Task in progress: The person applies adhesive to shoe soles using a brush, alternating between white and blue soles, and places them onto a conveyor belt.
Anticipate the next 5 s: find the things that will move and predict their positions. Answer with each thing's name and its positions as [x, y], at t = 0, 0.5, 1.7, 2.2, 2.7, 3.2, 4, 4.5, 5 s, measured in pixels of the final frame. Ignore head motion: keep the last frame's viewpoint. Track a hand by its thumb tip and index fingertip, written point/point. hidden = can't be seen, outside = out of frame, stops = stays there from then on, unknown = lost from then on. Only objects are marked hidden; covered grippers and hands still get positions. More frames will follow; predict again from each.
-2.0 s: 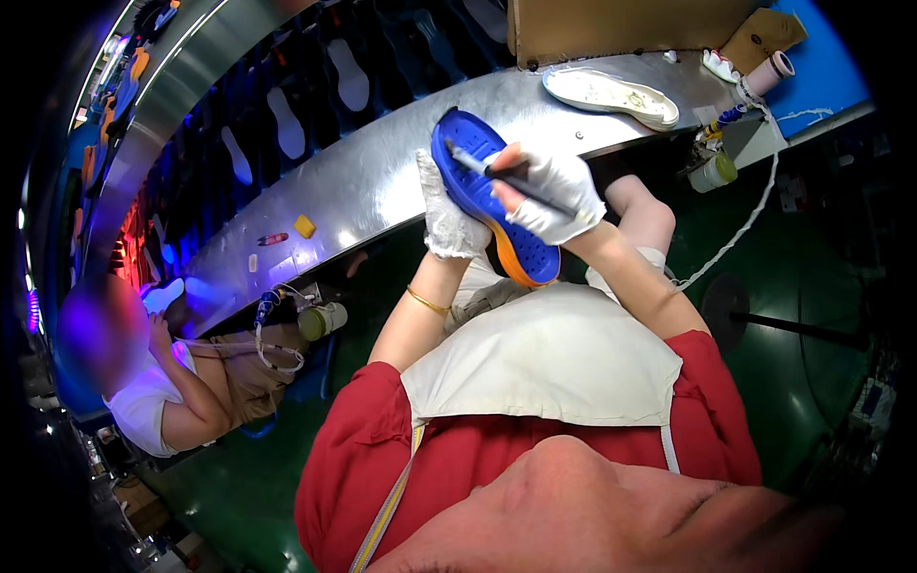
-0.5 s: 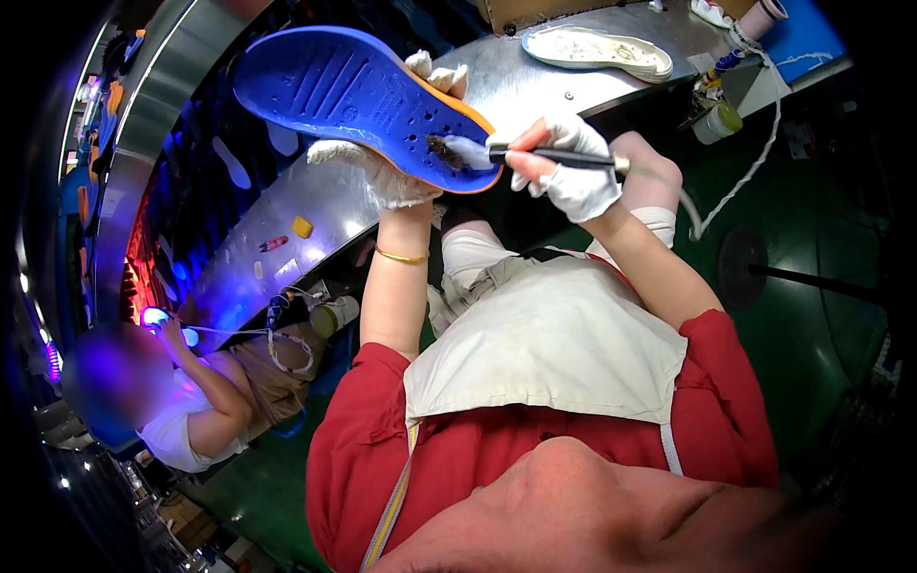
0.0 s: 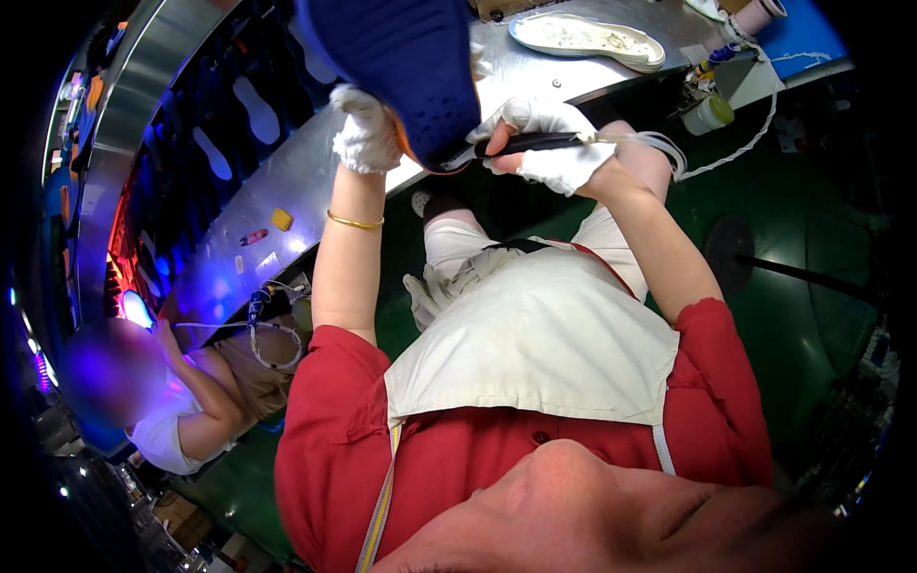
black-handled glue brush with tube: [513, 145] [516, 131] [548, 101] [552, 95] [533, 104] [514, 170] [502, 164] [499, 133] [491, 170]
blue and orange shoe sole: [408, 72] [449, 80] [447, 116] [476, 129] [472, 134] [434, 113] [422, 58] [383, 56] [397, 54]
left hand: [327, 112]/[443, 43] [435, 31]/[465, 51] [486, 135]/[475, 101] [418, 109]/[483, 89] [399, 108]/[455, 85] [364, 99]/[423, 68] [353, 106]/[418, 55] [321, 99]/[385, 38] [327, 73]/[387, 42]
right hand: [503, 168]/[497, 153] [502, 159]/[498, 148] [539, 106]/[541, 93] [537, 92]/[545, 78] [504, 114]/[507, 101] [493, 180]/[491, 165] [487, 163]/[489, 155] [482, 152]/[479, 144] [480, 191]/[479, 185]

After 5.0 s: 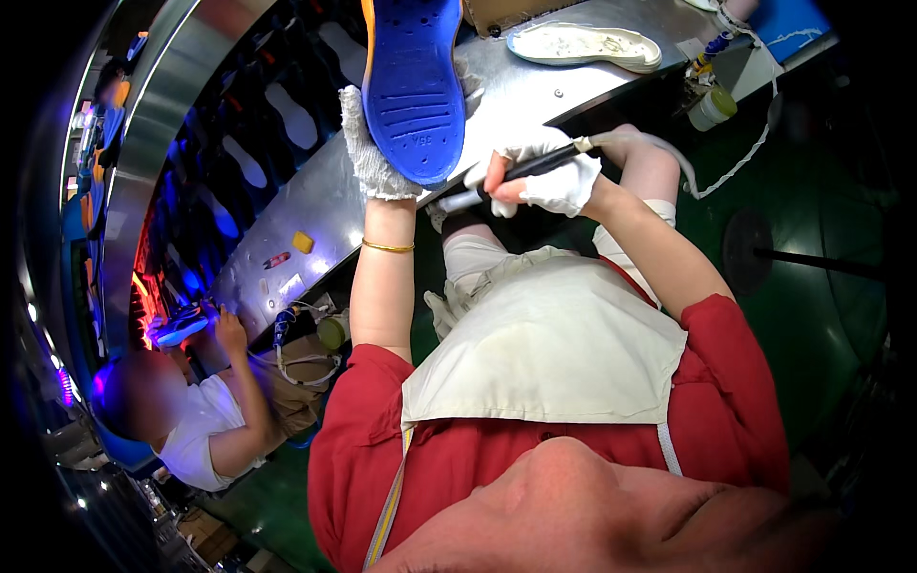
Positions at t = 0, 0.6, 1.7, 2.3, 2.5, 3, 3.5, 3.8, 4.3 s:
black-handled glue brush with tube: [509, 176] [493, 149] [521, 116] [515, 26] [516, 66] [529, 71] [504, 106] [521, 98] [542, 141]
blue and orange shoe sole: [411, 72] [464, 86] [447, 97] [411, 93] [328, 86] [136, 42] [136, 42] hidden hidden
blue and orange shoe sole: hidden hidden hidden hidden hidden outside [105, 129] [95, 222] [432, 243]
left hand: [346, 92]/[401, 61] [410, 67]/[444, 75] [387, 101]/[444, 81] [352, 127]/[419, 97] [256, 126]/[346, 66] [141, 41]/[171, 11] [125, 124]/[113, 128] [45, 306]/[46, 260] [336, 199]/[419, 157]
right hand: [500, 196]/[498, 191] [495, 180]/[482, 165] [511, 130]/[509, 117] [501, 51]/[499, 42] [514, 95]/[509, 77] [520, 86]/[523, 75] [503, 122]/[504, 103] [513, 114]/[519, 98] [511, 153]/[521, 139]

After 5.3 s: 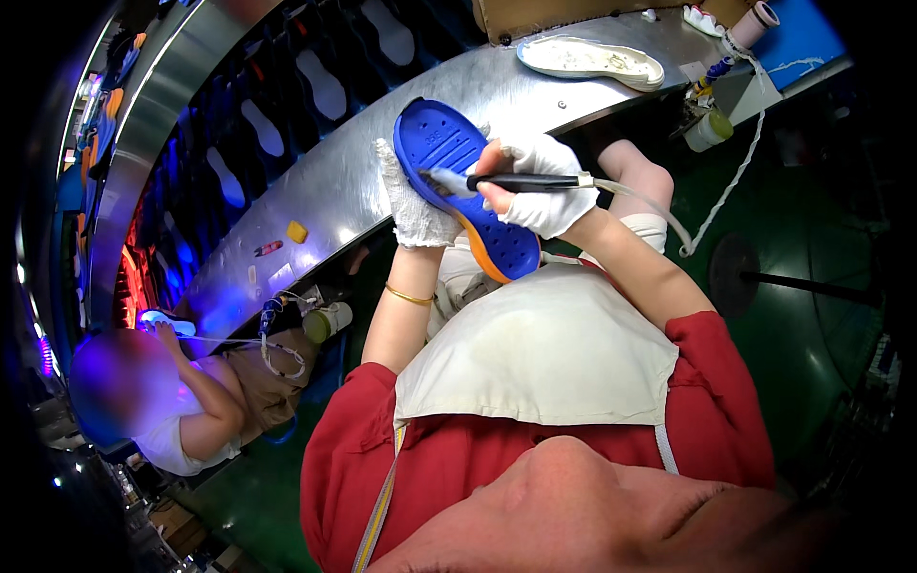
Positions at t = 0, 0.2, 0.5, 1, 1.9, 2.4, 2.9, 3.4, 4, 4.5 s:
black-handled glue brush with tube: [502, 182] [495, 211] [539, 199] [514, 168] [508, 158] [504, 150] [507, 114] [520, 120] [542, 143] [520, 203]
blue and orange shoe sole: [466, 193] [456, 194] [483, 202] [410, 132] [410, 96] [452, 116] [444, 135] [390, 146] [483, 166] [453, 144]
left hand: [375, 147]/[439, 121] [376, 143]/[445, 123] [425, 182]/[489, 176] [383, 139]/[434, 96] [321, 118]/[423, 56] [433, 72]/[475, 80] [451, 78]/[471, 78] [365, 120]/[396, 105] [416, 143]/[466, 119] [388, 130]/[440, 102]
right hand: [487, 191]/[484, 174] [489, 215]/[490, 200] [527, 206]/[532, 199] [498, 180]/[496, 171] [498, 175]/[494, 167] [503, 169]/[496, 164] [506, 137]/[505, 128] [520, 131]/[521, 113] [515, 150]/[519, 133] [506, 199]/[507, 189]

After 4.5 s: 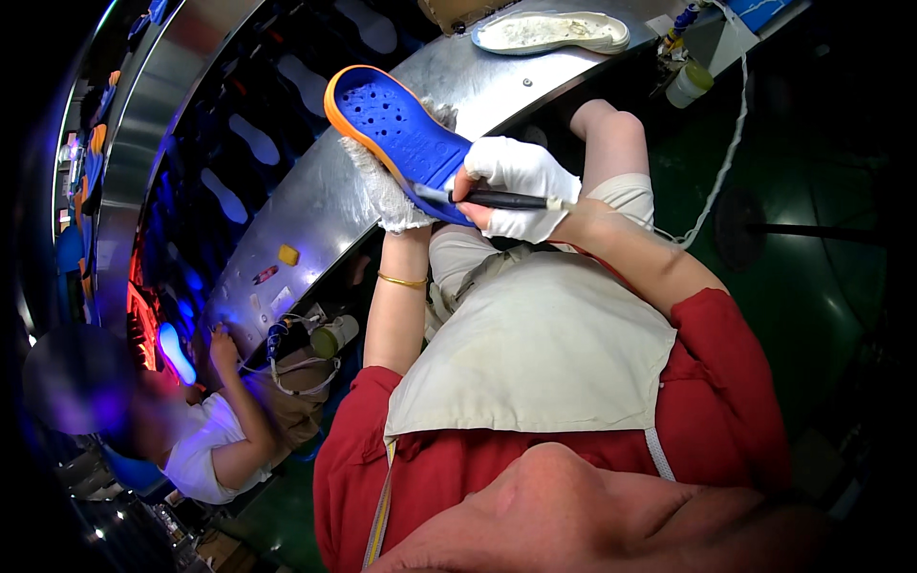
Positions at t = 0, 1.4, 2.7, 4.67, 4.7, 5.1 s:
black-handled glue brush with tube: [484, 198] [470, 159] [465, 138] [481, 85] [480, 83] [470, 94]
blue and orange shoe sole: [413, 146] [355, 103] [436, 101] [230, 104] [206, 95] [110, 80]
left hand: [344, 147]/[392, 107] [299, 175]/[341, 101] [384, 77]/[413, 85] [169, 160]/[245, 70] [145, 147]/[213, 56] [112, 80]/[133, 50]
right hand: [470, 196]/[468, 186] [454, 169]/[453, 164] [467, 163]/[454, 153] [474, 108]/[472, 101] [473, 108]/[470, 100] [463, 115]/[459, 105]

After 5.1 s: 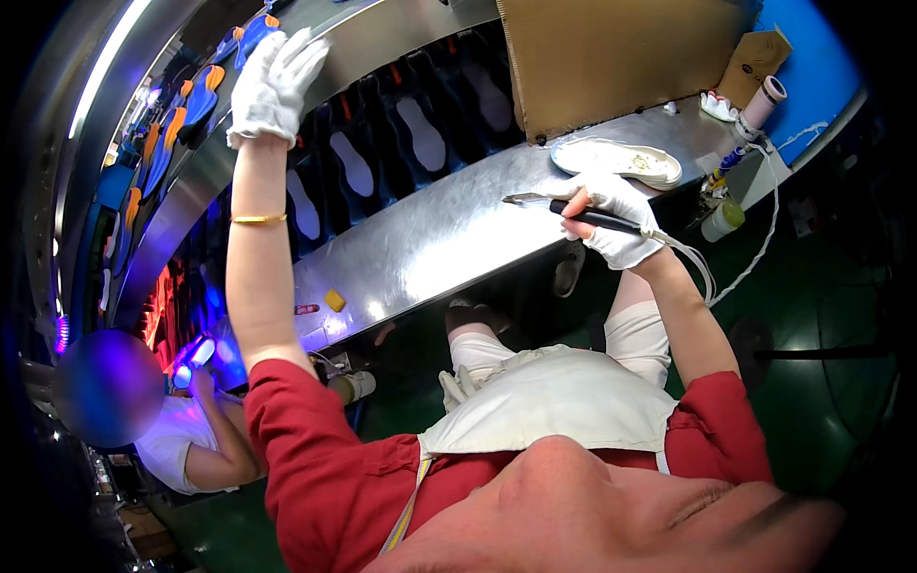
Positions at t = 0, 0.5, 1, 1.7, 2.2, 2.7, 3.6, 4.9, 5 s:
black-handled glue brush with tube: [577, 213] [570, 255] [571, 254] [513, 286] [531, 320] [542, 283] [554, 237] [572, 300] [564, 307]
blue and orange shoe sole: hidden [173, 134] [335, 283] [492, 277] [493, 287] [493, 283] [510, 286] [513, 305] [512, 298]
left hand: [254, 45]/[280, 29] [197, 126]/[182, 130] [181, 217]/[229, 205] [438, 251]/[475, 226] [432, 243]/[483, 227] [414, 242]/[466, 215] [433, 244]/[485, 220] [453, 287]/[520, 269] [461, 286]/[521, 276]
right hand: [566, 228]/[568, 220] [574, 265]/[563, 258] [558, 264]/[559, 247] [513, 295]/[516, 288] [541, 329]/[532, 323] [539, 294]/[542, 282] [540, 243]/[544, 231] [554, 307]/[559, 296] [551, 312]/[555, 305]

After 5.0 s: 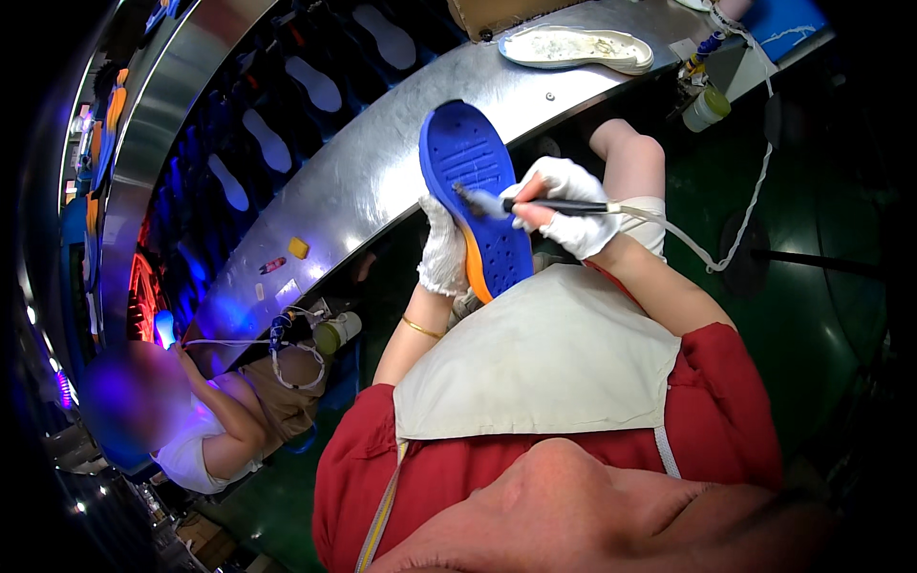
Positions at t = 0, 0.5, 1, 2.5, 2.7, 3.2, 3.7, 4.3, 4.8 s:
black-handled glue brush with tube: [536, 206] [505, 173] [495, 184] [518, 129] [520, 78] [520, 125] [533, 98] [519, 176] [503, 185]
blue and orange shoe sole: [477, 203] [396, 143] [359, 124] [439, 119] [404, 79] [536, 200] [479, 149] [457, 143] [432, 133]
left hand: [414, 198]/[485, 177] [364, 154]/[414, 104] [300, 178]/[380, 73] [414, 63]/[458, 85] [332, 70]/[396, 58] [489, 164]/[515, 152] [429, 140]/[475, 118] [397, 138]/[451, 109] [366, 125]/[420, 90]
right hand: [521, 213]/[525, 204] [487, 186]/[488, 183] [487, 184]/[487, 178] [517, 154]/[511, 145] [518, 94]/[520, 82] [520, 123]/[518, 117] [511, 99]/[521, 88] [497, 175]/[497, 156] [493, 198]/[496, 180]

